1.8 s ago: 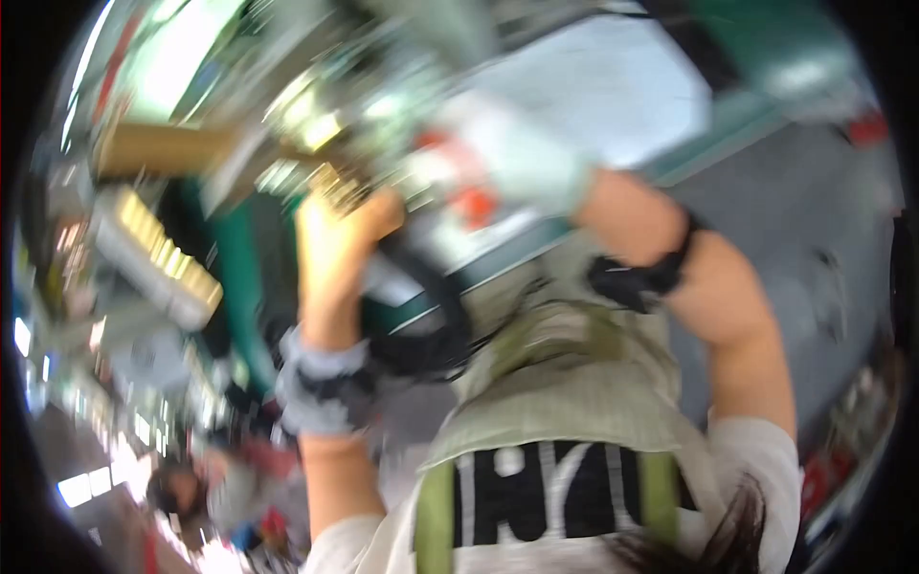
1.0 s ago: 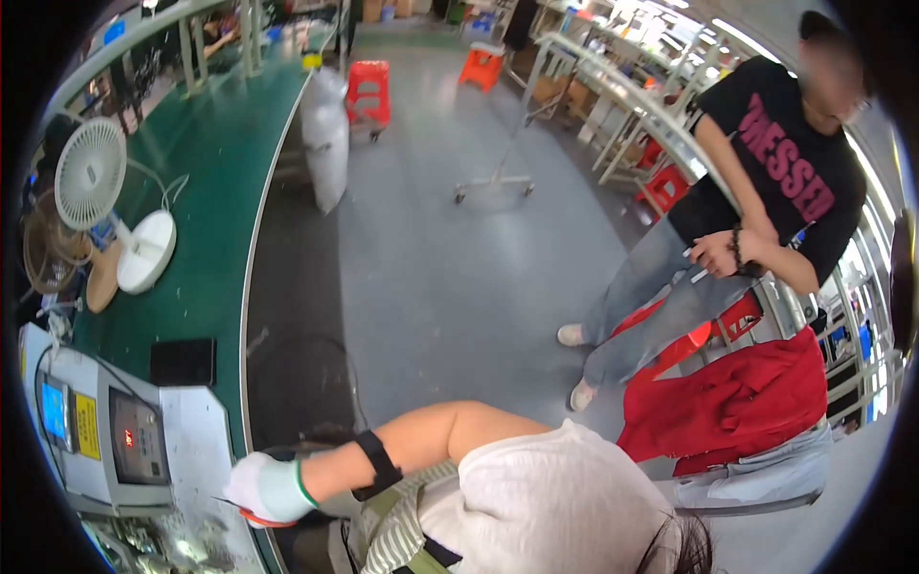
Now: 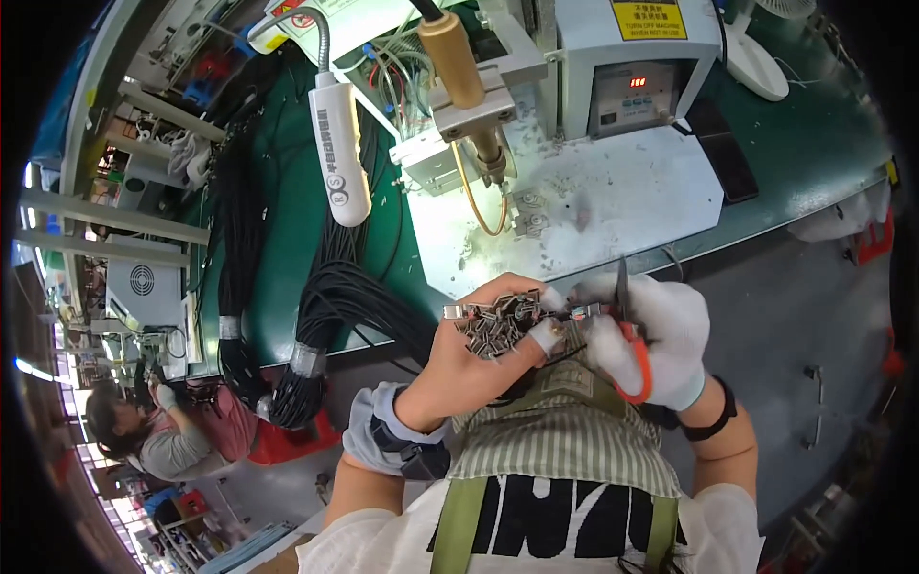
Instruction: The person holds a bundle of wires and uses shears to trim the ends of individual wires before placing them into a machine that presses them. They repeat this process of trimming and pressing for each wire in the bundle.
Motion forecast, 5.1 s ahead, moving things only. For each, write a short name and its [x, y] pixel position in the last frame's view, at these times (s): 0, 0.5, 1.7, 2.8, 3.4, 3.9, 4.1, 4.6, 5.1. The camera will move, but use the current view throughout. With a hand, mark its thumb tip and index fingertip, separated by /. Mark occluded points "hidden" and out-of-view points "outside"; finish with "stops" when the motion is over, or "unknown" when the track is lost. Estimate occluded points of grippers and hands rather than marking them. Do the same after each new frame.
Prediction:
bundle of black cables with metal connectors: [495, 324] [489, 321] [490, 328] [519, 357] [492, 306] [474, 279] stops
orange-handled shears: [629, 333] [609, 328] [595, 355] [595, 372] [588, 356] [569, 218] [542, 203] [538, 199] [540, 195]
left hand: [550, 336]/[546, 299] [544, 316]/[531, 296] [545, 328]/[526, 298] [553, 339]/[549, 318] [547, 321]/[533, 297] [477, 213]/[479, 213] [484, 212]/[481, 213] [491, 221]/[485, 208] [491, 219]/[487, 198]
right hand: [610, 304]/[599, 302] [593, 310]/[600, 285] [595, 332]/[592, 303] [567, 355]/[574, 345] [565, 344]/[573, 340] [540, 212]/[557, 233] [514, 192]/[531, 218] [517, 207]/[533, 216] [519, 205]/[537, 217]

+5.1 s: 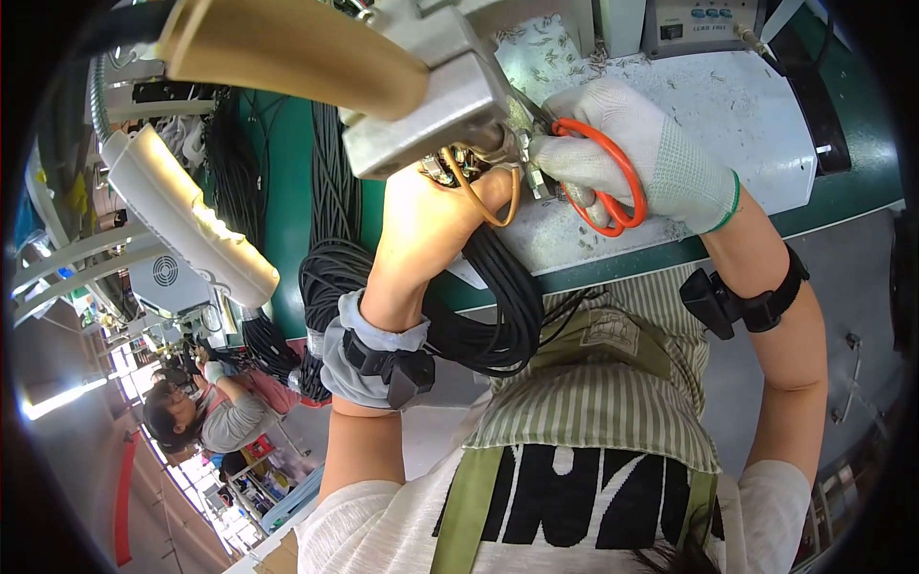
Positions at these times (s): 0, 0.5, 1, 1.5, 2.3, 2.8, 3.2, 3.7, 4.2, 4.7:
bundle of black cables with metal connectors: [492, 255] [460, 303] [471, 334] [488, 346] [480, 311] [398, 243] [389, 255] [517, 368] [484, 322] [539, 387]
orange-handled shears: [577, 148] [626, 324] [591, 394] [603, 372] [592, 353] [498, 219] [498, 200] [680, 385] [624, 348] [631, 379]
left hand: [510, 179]/[503, 148] [520, 302]/[513, 254] [529, 330]/[519, 279] [544, 347]/[543, 315] [539, 354]/[504, 243] [448, 268]/[457, 246] [455, 255]/[455, 215] [595, 399]/[603, 339] [561, 331]/[531, 313] [568, 342]/[557, 333]
right hand: [547, 165]/[574, 176] [590, 310]/[583, 319] [562, 387]/[554, 411] [586, 349]/[609, 328] [559, 350]/[538, 298] [479, 238]/[500, 203] [467, 218]/[494, 204] [640, 384]/[618, 370] [624, 339]/[620, 300] [609, 362]/[615, 341]

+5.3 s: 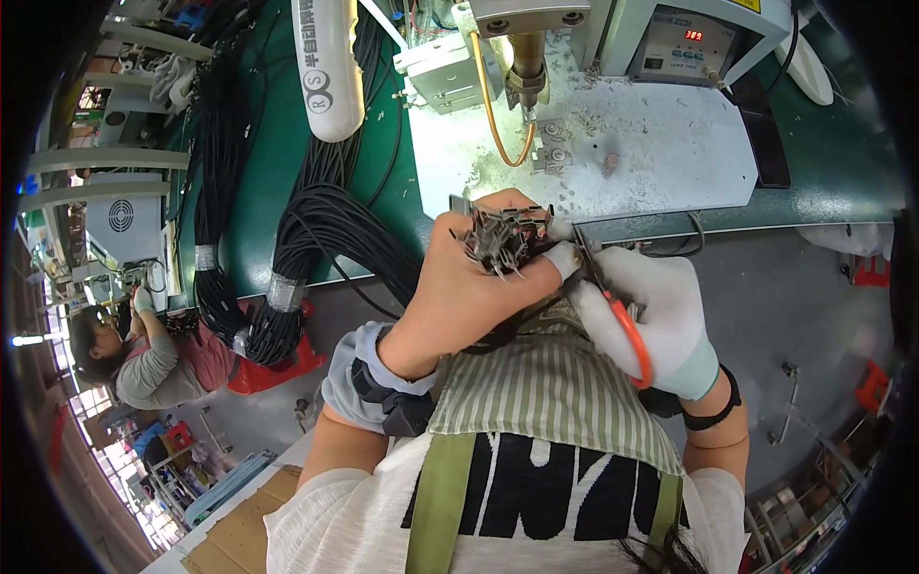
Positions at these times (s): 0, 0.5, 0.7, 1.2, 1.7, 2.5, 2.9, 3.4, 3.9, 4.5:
bundle of black cables with metal connectors: [503, 240] [484, 229] [490, 212] [485, 206] [488, 206] [447, 196] [489, 255] [544, 270] [506, 236] [492, 204]
orange-handled shears: [612, 304] [616, 179] [581, 141] [575, 131] [579, 130] [688, 189] [642, 253] [670, 303] [619, 285] [623, 239]
left hand: [560, 259]/[547, 240] [500, 155]/[499, 154] [510, 137]/[504, 133] [505, 142]/[495, 144] [513, 149]/[506, 146] [509, 219]/[505, 198] [559, 277]/[555, 241] [582, 288]/[596, 258] [561, 254]/[552, 228] [552, 221]/[565, 219]
right hand: [584, 292]/[590, 281] [590, 160]/[597, 186] [552, 127]/[560, 153] [551, 127]/[565, 150] [543, 130]/[565, 149] [654, 185]/[661, 187] [610, 239]/[608, 241] [651, 274]/[655, 276] [619, 280]/[622, 238] [629, 251]/[620, 201]

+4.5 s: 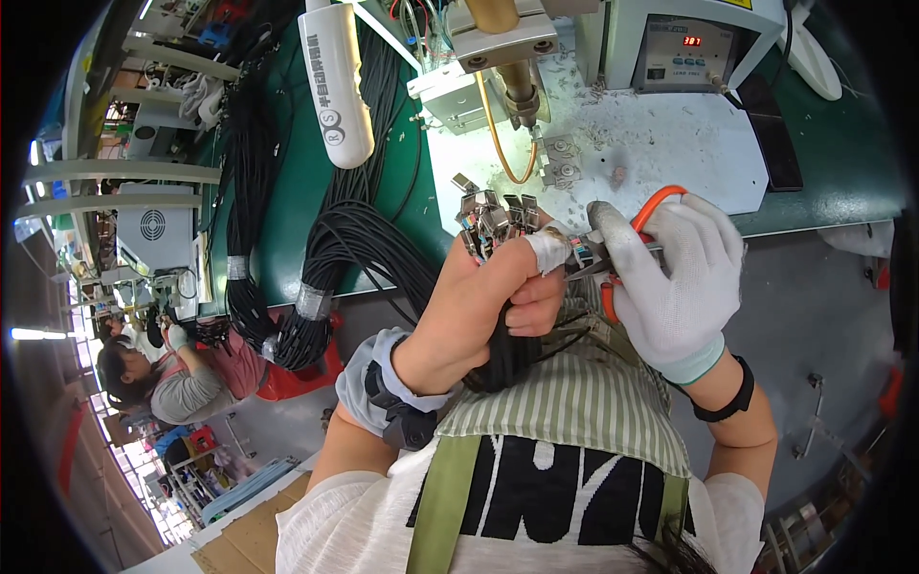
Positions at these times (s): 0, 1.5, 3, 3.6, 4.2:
bundle of black cables with metal connectors: [497, 222] [514, 294] [499, 227] [500, 230] [419, 192]
orange-handled shears: [625, 251] [625, 318] [583, 153] [583, 153] [683, 215]
left hand: [552, 236]/[565, 234] [564, 279]/[560, 259] [526, 159]/[520, 149] [526, 165]/[525, 146] [478, 200]/[478, 181]
right hand: [633, 262]/[619, 214] [584, 312]/[582, 289] [549, 142]/[567, 167] [555, 146]/[563, 169] [658, 199]/[664, 204]

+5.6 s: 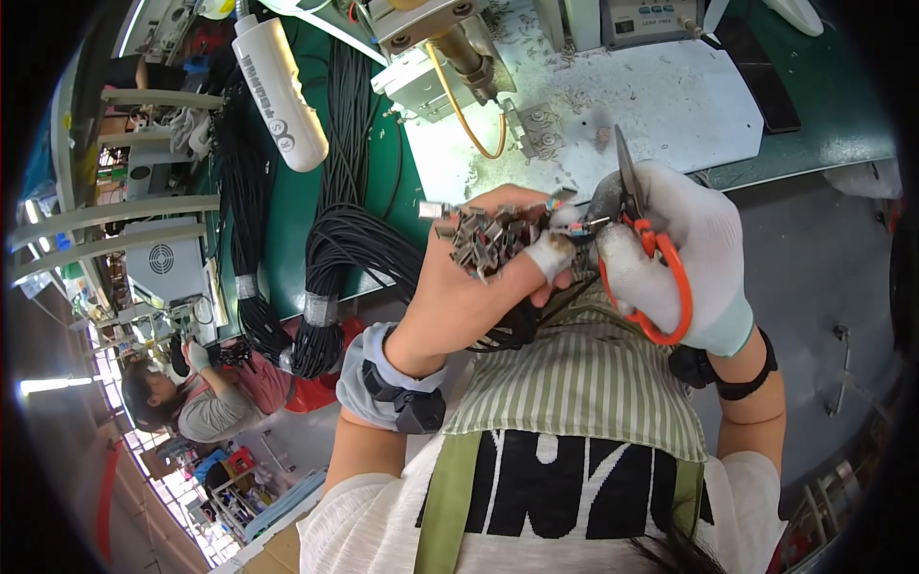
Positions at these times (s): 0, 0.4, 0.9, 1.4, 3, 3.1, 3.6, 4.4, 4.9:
bundle of black cables with metal connectors: [492, 238] [481, 216] [536, 280] [498, 224] [491, 199] [491, 200] [493, 202] [493, 203] [451, 193]
orange-handled shears: [642, 244] [633, 262] [622, 283] [598, 281] [551, 116] [551, 117] [554, 120] [556, 121] [581, 174]
left hand: [563, 258]/[561, 214] [557, 227]/[536, 198] [571, 243]/[566, 218] [558, 235]/[542, 216] [499, 126]/[493, 129] [499, 128]/[493, 131] [501, 133]/[496, 134] [496, 133]/[492, 128] [498, 196]/[502, 185]
right hand: [606, 228]/[610, 216] [627, 219]/[623, 187] [598, 279]/[609, 264] [591, 264]/[595, 246] [515, 126]/[547, 138] [515, 127]/[546, 138] [517, 118]/[545, 142] [523, 119]/[538, 138] [553, 163]/[563, 183]

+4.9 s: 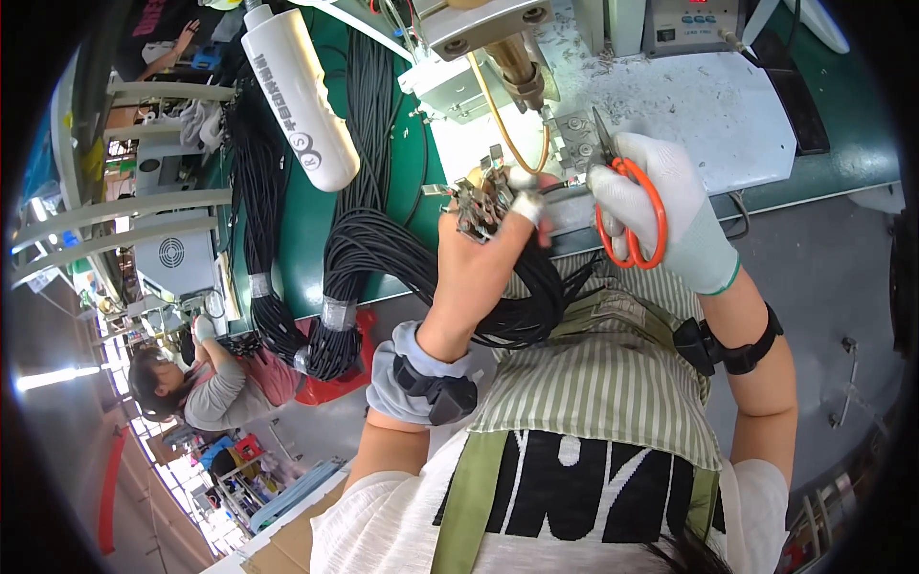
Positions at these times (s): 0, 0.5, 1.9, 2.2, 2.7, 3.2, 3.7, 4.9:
bundle of black cables with metal connectors: [484, 202] [419, 242] [576, 308] [560, 262] [542, 224] [521, 220] [518, 209] [441, 218]
orange-handled shears: [623, 191] [711, 241] [664, 327] [662, 317] [661, 308] [619, 147] [592, 128] [740, 194]
left hand: [535, 208]/[538, 197] [501, 242]/[481, 209] [627, 272]/[621, 243] [625, 275]/[612, 236] [597, 253]/[592, 230] [527, 146]/[519, 133] [529, 149]/[523, 131] [498, 229]/[491, 185]
right hand: [596, 178]/[603, 198] [702, 215]/[696, 226] [646, 312]/[651, 289] [640, 302]/[653, 293] [627, 297]/[627, 295] [583, 133]/[604, 159] [559, 125]/[578, 152] [720, 177]/[729, 174]

